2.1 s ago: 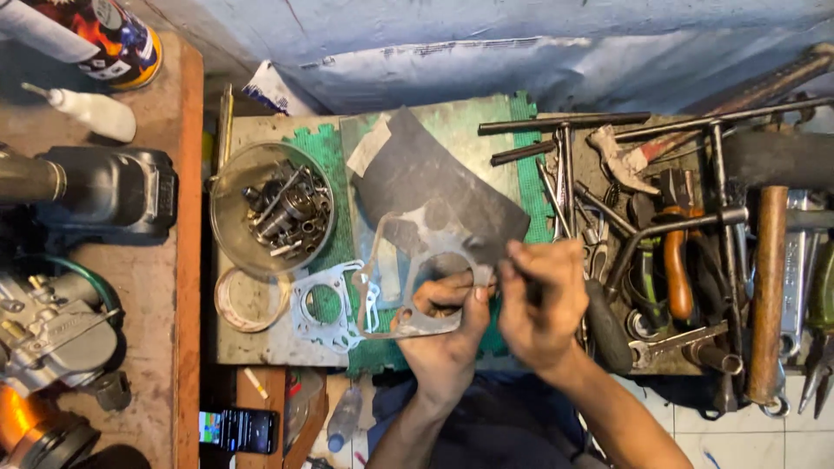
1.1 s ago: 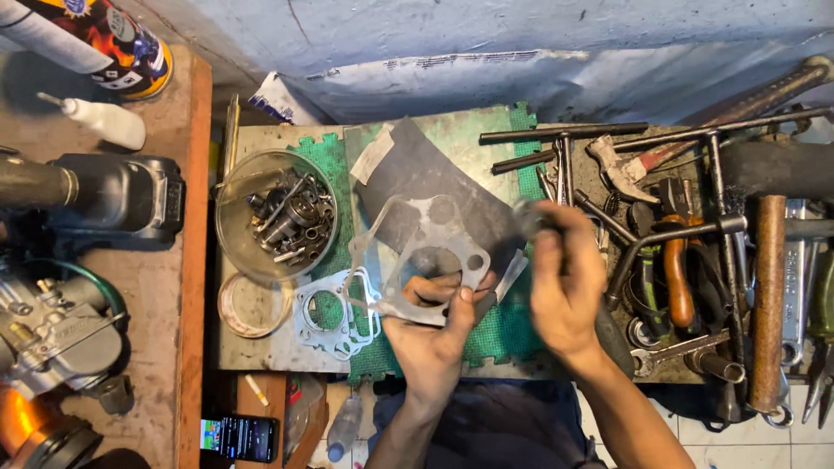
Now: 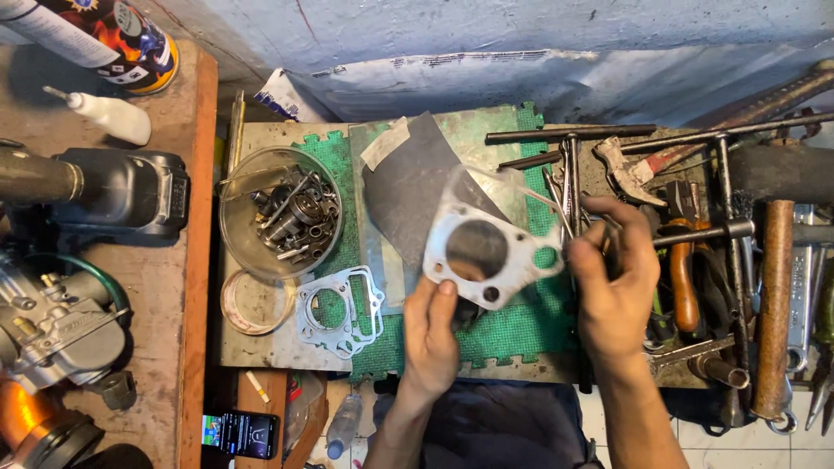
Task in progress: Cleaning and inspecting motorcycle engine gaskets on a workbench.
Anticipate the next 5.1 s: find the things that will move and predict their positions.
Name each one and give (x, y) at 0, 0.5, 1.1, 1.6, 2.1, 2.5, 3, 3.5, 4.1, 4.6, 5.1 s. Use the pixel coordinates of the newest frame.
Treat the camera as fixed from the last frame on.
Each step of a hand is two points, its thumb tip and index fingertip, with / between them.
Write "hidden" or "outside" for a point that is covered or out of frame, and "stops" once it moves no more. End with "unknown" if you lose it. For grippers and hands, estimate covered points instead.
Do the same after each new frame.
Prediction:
silver metal cylinder gasket: (495, 237) (510, 247) (486, 277) (502, 283) (499, 289) (506, 319) (494, 256) (466, 233) (437, 230) (469, 237) (464, 237)
small dark-handled scraper: (605, 245) (596, 267) (573, 290) (599, 271) (593, 282) (590, 289) (530, 358) (542, 307) (660, 279) (499, 275) (490, 283)
dark sandpaper sheet with taped edges: (433, 202) (433, 202) (433, 202) (433, 202) (433, 202) (433, 202) (433, 202) (433, 202) (601, 185) stops
left hand: (446, 282)/(476, 280) (429, 268)/(444, 265) (435, 258)/(449, 226) (460, 285)/(453, 221) (451, 272)/(461, 242) (462, 288)/(461, 285) (445, 271)/(462, 242) (430, 273)/(436, 254) (437, 271)/(390, 231) (439, 265)/(403, 223) (438, 285)/(467, 240)
right hand: (571, 240)/(585, 210) (556, 265)/(548, 277) (560, 278)/(574, 224) (559, 271)/(549, 263) (547, 280)/(541, 271) (545, 289)/(529, 283) (527, 328)/(504, 296) (527, 289)/(537, 261) (645, 264)/(663, 250) (495, 287)/(498, 260) (482, 296)/(485, 273)

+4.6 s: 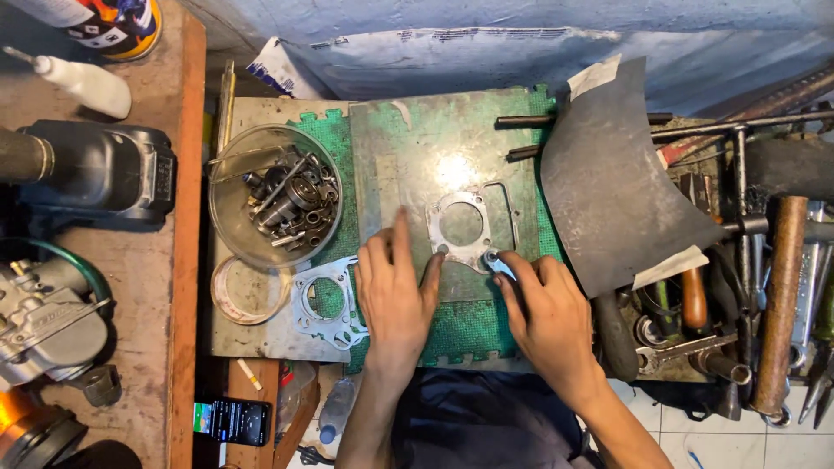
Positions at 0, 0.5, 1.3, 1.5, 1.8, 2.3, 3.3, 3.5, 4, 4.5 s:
silver metal cylinder gasket: (472, 228) (465, 226) (451, 244) stops
small dark-handled scraper: (503, 270) (493, 278) (492, 252) (488, 254) (495, 248) (499, 252) (494, 254) (499, 245) (495, 245) (503, 240)
left hand: (438, 256)/(401, 211) (436, 277)/(469, 231) (475, 274)/(456, 216) stops
right hand: (498, 282)/(503, 254) (483, 291)/(487, 267) (493, 258)/(494, 239) (485, 263)/(486, 244) (496, 262)/(499, 241) (496, 262)/(498, 248) (497, 261)/(498, 244) (502, 260)/(505, 243) (499, 258)/(501, 239) (506, 253)/(511, 237)

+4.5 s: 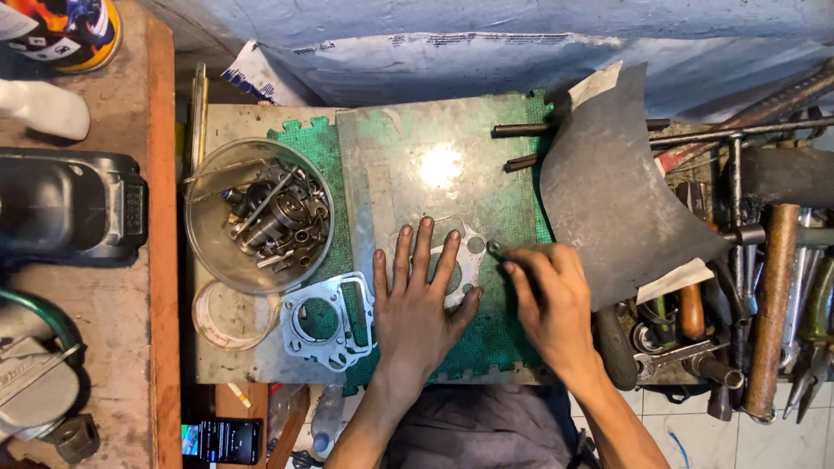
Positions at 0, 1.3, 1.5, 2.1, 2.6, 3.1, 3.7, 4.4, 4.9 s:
small dark-handled scraper: (503, 255) (493, 265) (492, 267) (494, 261) (490, 270) (488, 278) (496, 274) (491, 292) (493, 279)
left hand: (479, 289)/(456, 232) (478, 287)/(457, 232) (479, 288)/(459, 233) (470, 296)/(464, 232) (471, 295)/(463, 231) (470, 297)/(463, 231) (472, 299)/(464, 231) (466, 295)/(466, 233) (454, 299)/(464, 232)
right hand: (507, 268)/(512, 252) (499, 261)/(497, 246) (501, 260)/(497, 246) (508, 266)/(503, 251) (500, 282)/(491, 262) (507, 283)/(494, 261) (511, 286)/(495, 262) (508, 297)/(493, 268) (507, 296)/(493, 262)

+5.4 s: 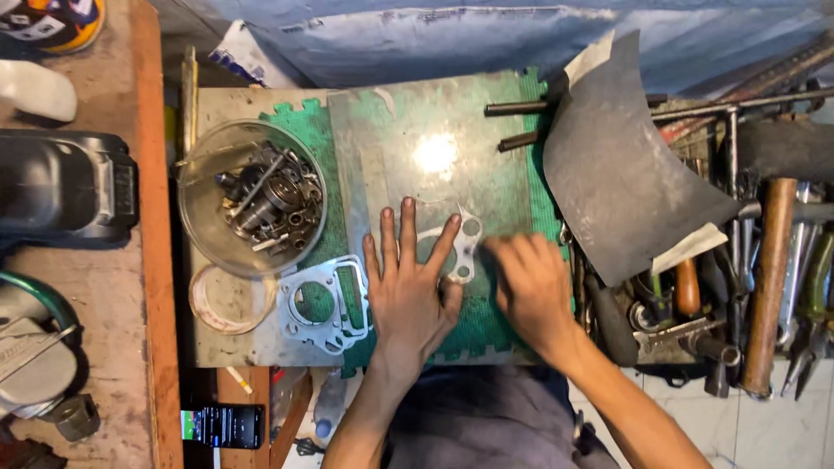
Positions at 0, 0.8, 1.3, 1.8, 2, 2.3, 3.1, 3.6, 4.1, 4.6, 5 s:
small dark-handled scraper: (489, 255) (492, 253) (481, 264) (481, 261) (486, 255) (485, 235) (478, 236) (484, 233) (485, 244) (494, 225) (485, 238)
left hand: (446, 279)/(456, 213) (451, 281)/(459, 214) (455, 281)/(461, 214) (455, 281)/(461, 214) (455, 286)/(450, 212) (452, 285)/(449, 213) (464, 267)/(440, 211) (465, 269)/(439, 212) (466, 271)/(440, 212) (455, 272)/(445, 210) (468, 264)/(454, 207)
right hand: (503, 272)/(490, 237) (516, 256)/(503, 230) (504, 270)/(489, 241) (502, 269)/(485, 241) (502, 262)/(491, 227) (503, 246)/(494, 218) (472, 244)/(483, 239) (482, 244)/(498, 241) (487, 238)/(499, 237) (504, 223)/(510, 218) (488, 239)/(492, 232)

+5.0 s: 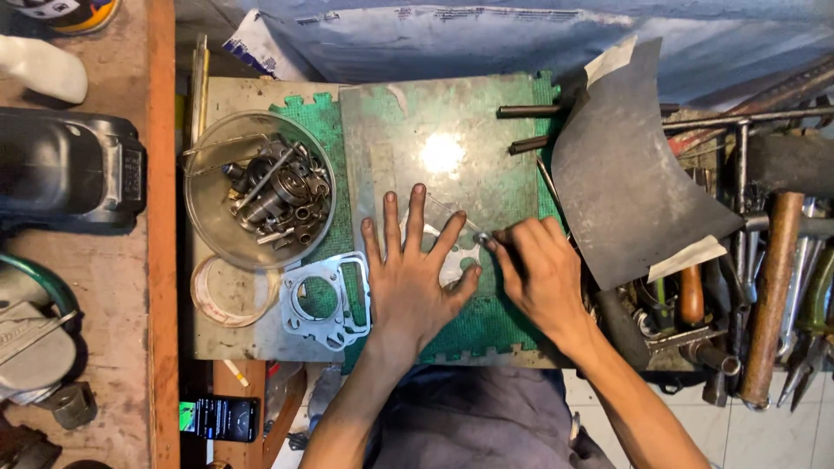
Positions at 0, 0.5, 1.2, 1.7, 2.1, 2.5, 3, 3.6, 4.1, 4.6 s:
right hand: (495, 243)/(500, 236) (496, 247)/(505, 244) (484, 256)/(490, 249) (498, 247)/(504, 244) (505, 234)/(511, 229) (503, 240)/(510, 237) (494, 249)/(501, 246) (500, 264)/(501, 252) stops

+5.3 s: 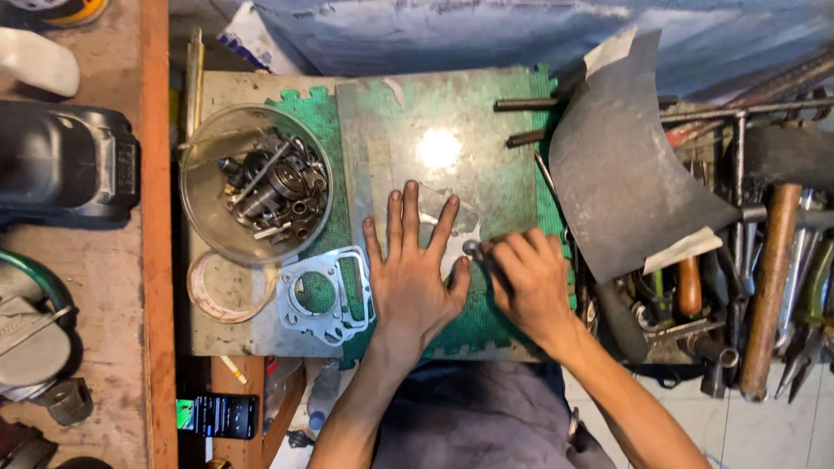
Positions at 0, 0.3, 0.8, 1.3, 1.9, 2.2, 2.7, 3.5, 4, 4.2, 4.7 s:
small dark-handled scraper: (481, 253) (492, 240) (487, 245) (481, 250) (491, 243) (489, 245) (472, 235) (474, 251) (494, 225) (491, 241) (487, 231)
right hand: (488, 263)/(488, 249) (494, 255)/(496, 246) (490, 263)/(492, 250) (480, 258)/(483, 249) (499, 257)/(497, 244) (497, 253)/(498, 244) (498, 254)/(482, 231) (492, 261)/(483, 243) (508, 231)/(505, 216) (504, 252)/(501, 239) (506, 252)/(499, 235)

